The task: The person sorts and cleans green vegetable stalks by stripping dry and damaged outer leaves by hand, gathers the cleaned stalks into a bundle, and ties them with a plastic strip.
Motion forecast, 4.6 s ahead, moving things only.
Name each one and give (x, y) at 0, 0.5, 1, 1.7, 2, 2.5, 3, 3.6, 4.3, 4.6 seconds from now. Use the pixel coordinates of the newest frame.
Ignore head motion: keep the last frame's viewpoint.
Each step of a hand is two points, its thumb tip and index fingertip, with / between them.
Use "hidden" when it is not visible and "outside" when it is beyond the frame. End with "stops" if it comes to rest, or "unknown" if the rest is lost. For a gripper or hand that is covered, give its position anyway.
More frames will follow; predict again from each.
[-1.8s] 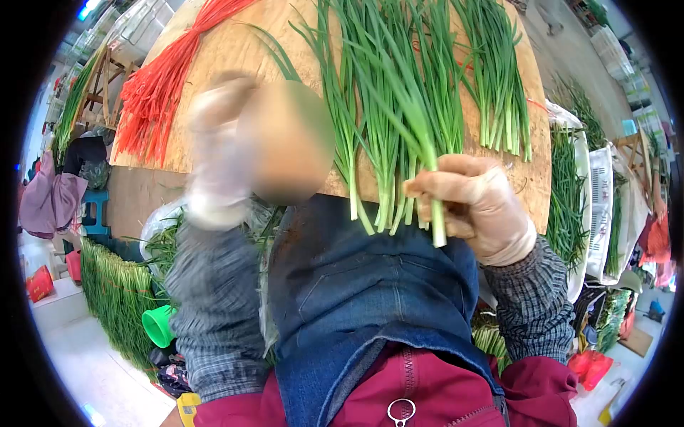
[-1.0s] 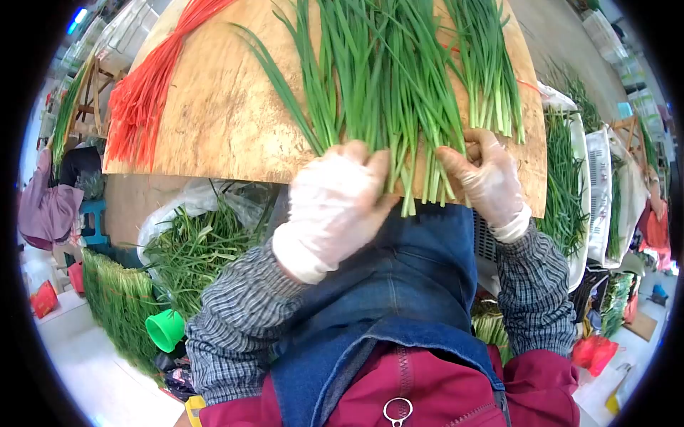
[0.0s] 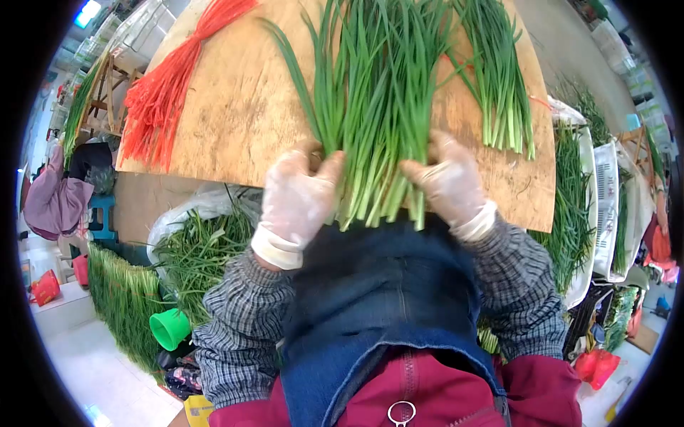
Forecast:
large bunch of cleaned green stalks: (383, 96) (356, 108) (356, 108) (356, 108) (353, 85) (321, 137) (321, 149) (331, 166) outside outside
left hand: (335, 156)/(327, 151) (300, 231)/(294, 224) (317, 226)/(320, 224) (282, 210)/(296, 213) (326, 181)/(362, 200) (299, 276)/(310, 274) (293, 249)/(301, 232) (328, 241)/(327, 215) (371, 68)/(361, 33) (382, 74)/(374, 35)
right hand: (407, 164)/(414, 138) (401, 162)/(423, 134) (354, 180)/(354, 170) (426, 150)/(427, 152) (373, 165)/(384, 160) (356, 222)/(362, 222) (307, 263)/(305, 252) (315, 210)/(324, 201) (351, 38)/outside (373, 49)/(390, 11)

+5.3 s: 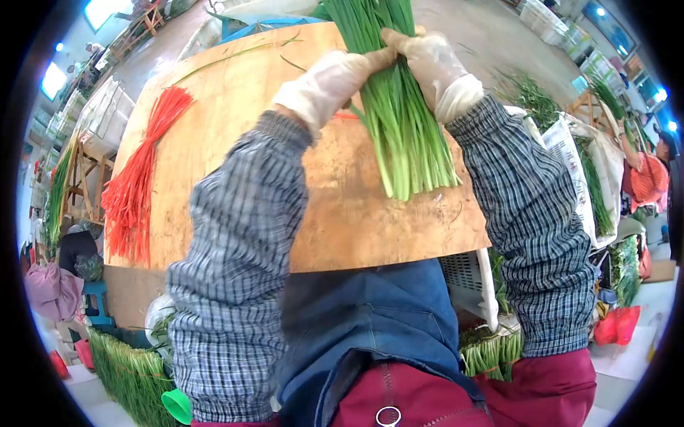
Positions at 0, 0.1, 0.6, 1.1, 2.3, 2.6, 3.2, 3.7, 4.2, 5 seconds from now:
large bunch of cleaned green stalks: (395, 85) (402, 86) (397, 97) (397, 104) stops
handful of untrimmed green stalks: hidden hidden hidden hidden hidden hidden (453, 181) (453, 169) (467, 167) (463, 171)
left hand: (397, 52)/(386, 77) (412, 55)/(400, 88) (396, 87)/(372, 102) (358, 115)/(354, 121) (414, 219)/(415, 216) (411, 223)/(415, 213) (416, 225)/(419, 212) stops
right hand: (381, 33)/(379, 44) (392, 44)/(392, 56) (396, 80)/(413, 83) (441, 84)/(450, 85) (512, 191)/(512, 187) (465, 148)/(472, 146) (445, 138)/(447, 139) (451, 134)/(450, 136) (470, 129)/(477, 131) (451, 133)/(459, 134)

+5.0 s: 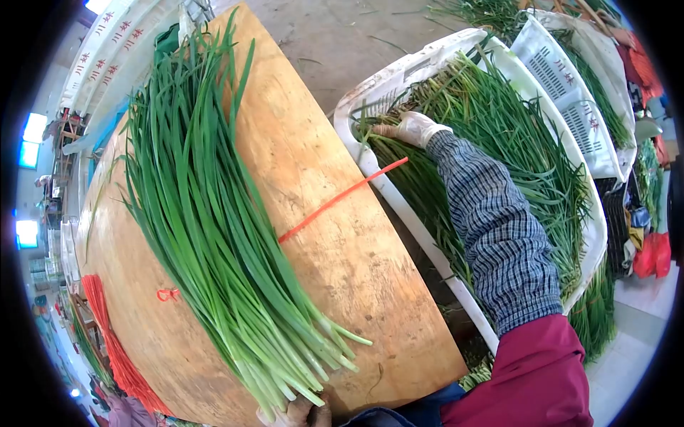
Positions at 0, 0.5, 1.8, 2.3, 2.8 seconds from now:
handful of untrimmed green stalks: (417, 176) (416, 175) (557, 278) (568, 333) hidden
left hand: (321, 399)/(316, 394) (321, 399)/(316, 395) (513, 271)/(504, 208) (540, 298)/(550, 263) outside
right hand: (374, 131)/(392, 114) (379, 150)/(386, 133) (581, 281)/(597, 190) (563, 372)/(594, 299) unknown

